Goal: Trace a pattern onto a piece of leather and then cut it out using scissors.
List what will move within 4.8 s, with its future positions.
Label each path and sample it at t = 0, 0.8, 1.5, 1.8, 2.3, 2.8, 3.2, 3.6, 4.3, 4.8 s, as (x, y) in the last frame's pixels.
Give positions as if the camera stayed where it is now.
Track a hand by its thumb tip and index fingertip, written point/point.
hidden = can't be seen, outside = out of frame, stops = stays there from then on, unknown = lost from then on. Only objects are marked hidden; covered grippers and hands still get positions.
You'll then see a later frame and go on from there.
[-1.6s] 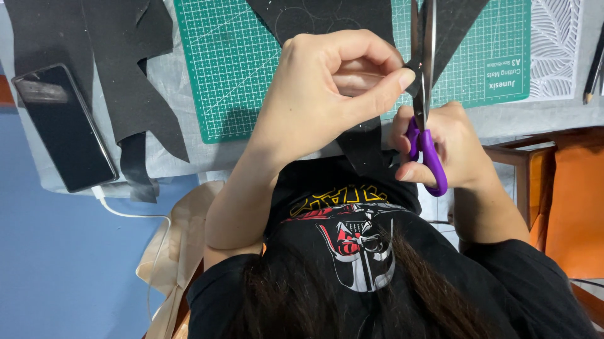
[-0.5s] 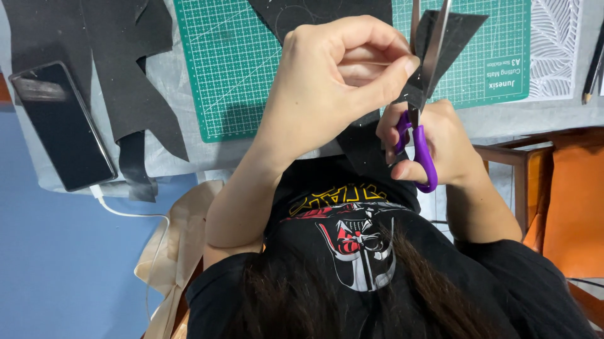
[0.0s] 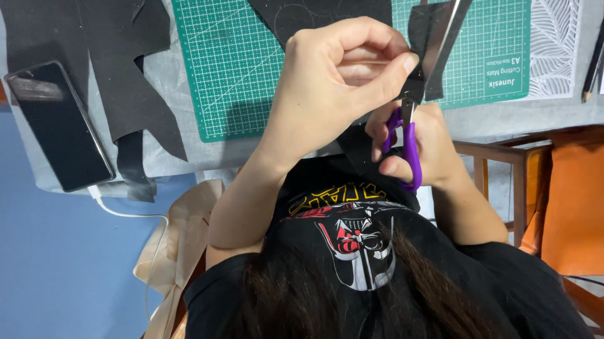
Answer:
purple-handled scissors: (410, 102) (406, 107) (415, 107) (418, 108) (421, 106) (423, 104) (425, 108) (429, 108) (401, 104) (412, 85)
black leather strip: (418, 57) (417, 57) (431, 65) (437, 66) (437, 66) (434, 66) (429, 66) (423, 69) (361, 68) (366, 81)
left hand: (406, 70)/(405, 58) (409, 53)/(405, 38) (424, 67)/(419, 55) (427, 70)/(423, 54) (424, 68)/(423, 49) (422, 64)/(417, 49) (417, 64)/(413, 48) (414, 64)/(410, 50) (348, 69)/(346, 69) (352, 132)/(354, 128)
right hand: (375, 172)/(384, 146) (369, 169)/(383, 148) (386, 170)/(384, 143) (391, 170)/(385, 144) (389, 168)/(389, 146) (386, 167)/(397, 151) (387, 169)/(405, 154) (392, 170)/(416, 158) (410, 148)/(402, 156) (376, 122)/(383, 116)

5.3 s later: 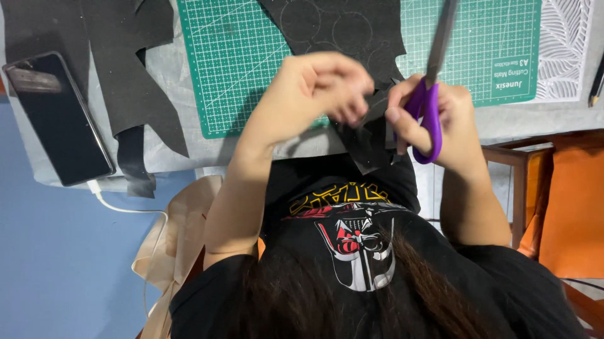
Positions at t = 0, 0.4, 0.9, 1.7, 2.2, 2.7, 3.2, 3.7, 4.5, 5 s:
purple-handled scissors: (431, 77) (459, 64) (402, 113) (407, 111) (409, 112) (410, 112) (425, 114) (436, 116) (465, 89) (537, 44)
small black leather cutout: (379, 111) (378, 69) (381, 55) (385, 57) (384, 56) (391, 69) (414, 83) (430, 83) (401, 113) hidden
left hand: (358, 90)/(368, 82) (379, 89)/(377, 72) (384, 81)/(380, 60) (392, 83)/(389, 62) (395, 83)/(392, 62) (403, 75)/(403, 66) (430, 89)/(432, 79) (453, 87)/(454, 79) (395, 122)/(399, 110) (298, 114)/(299, 97)
right hand: (390, 114)/(393, 109) (402, 85)/(405, 78) (369, 178)/(379, 143) (369, 171)/(386, 147) (371, 173)/(393, 155) (372, 174)/(385, 153) (386, 171)/(388, 149) (394, 162)/(397, 154) (412, 115)/(420, 104) unknown

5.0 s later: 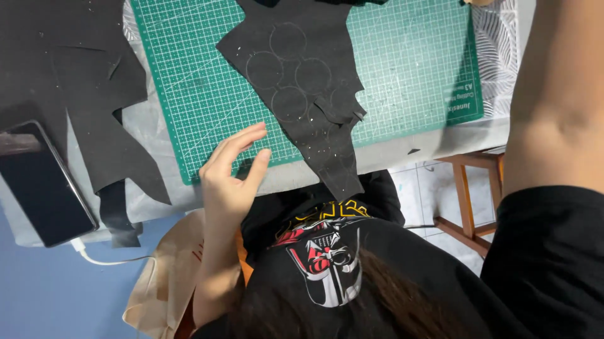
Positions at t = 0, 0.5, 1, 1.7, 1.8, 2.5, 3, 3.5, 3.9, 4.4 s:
purple-handled scissors: (470, 66) (539, 11) (403, 98) (419, 85) (420, 82) (390, 123) (372, 132) stops
black leather strip: (336, 109) (336, 114) (341, 99) (356, 98) (359, 95) (350, 68) (361, 67) (365, 70) stops
left hand: (267, 147)/(266, 132) (330, 122)/(332, 104) (323, 103)/(319, 98) (353, 97)/(358, 99) (356, 96)/(360, 96) (348, 90)/(348, 83) (359, 92)/(360, 84) (362, 95)/(360, 85) stops

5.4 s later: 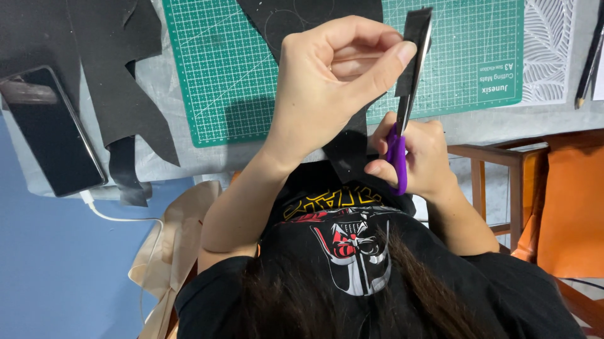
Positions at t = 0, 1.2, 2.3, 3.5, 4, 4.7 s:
purple-handled scissors: (403, 116) (401, 118) (418, 127) (530, 52) (541, 57) (502, 63)
black leather strip: (412, 53) (408, 69) (418, 91) (411, 60) (420, 66) (428, 49)
left hand: (403, 61)/(401, 46) (404, 55)/(402, 43) (418, 77)/(418, 63) (399, 80)/outside (404, 83)/(393, 16) (413, 69)/(387, 10)
right hand: (360, 167)/(384, 155) (359, 169)/(382, 157) (381, 183)/(387, 171) (465, 64)/(463, 59) (475, 75)/(464, 52) (433, 91)/(440, 80)

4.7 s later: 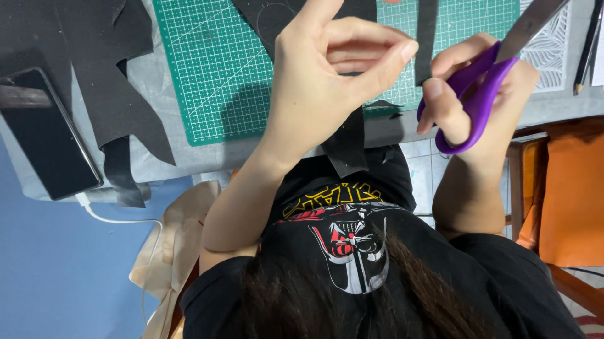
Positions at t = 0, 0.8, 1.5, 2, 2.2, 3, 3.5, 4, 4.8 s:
purple-handled scissors: (503, 52) (501, 48) (406, 112) stops
black leather strip: (426, 40) (433, 29) (425, 21) (428, 25) (428, 25) (431, 26) (430, 25) (428, 27) (423, 39)
left hand: (409, 62)/outside (416, 64)/(412, 54) (409, 53)/(408, 39) (413, 56)/(410, 47) stops
right hand: (431, 83)/(438, 71) (425, 75)/(433, 63) (361, 175)/(377, 142) (363, 174)/(384, 149) (363, 172)/(383, 147) (364, 174)/(385, 148) (365, 168)/(388, 152) stops

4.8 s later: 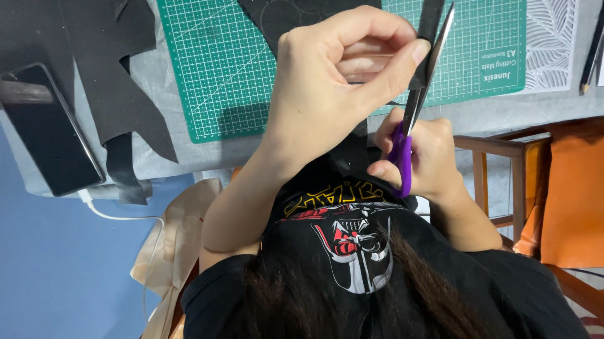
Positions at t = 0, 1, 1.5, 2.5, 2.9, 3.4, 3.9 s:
black leather strip: (427, 40) (426, 44) (436, 52) (434, 54) (429, 66) (427, 71) (437, 85)
left hand: (416, 60)/(414, 51) (420, 50)/(417, 38) (427, 66)/(425, 54) (425, 65)/(420, 57) (428, 55)/(426, 35) (431, 55)/(428, 39) (443, 68)/(440, 56)
right hand: (363, 168)/(386, 152) (364, 180)/(382, 149) (368, 171)/(385, 145) (367, 163)/(394, 154) (365, 164)/(392, 148) (365, 158)/(396, 153) (373, 155)/(398, 152)

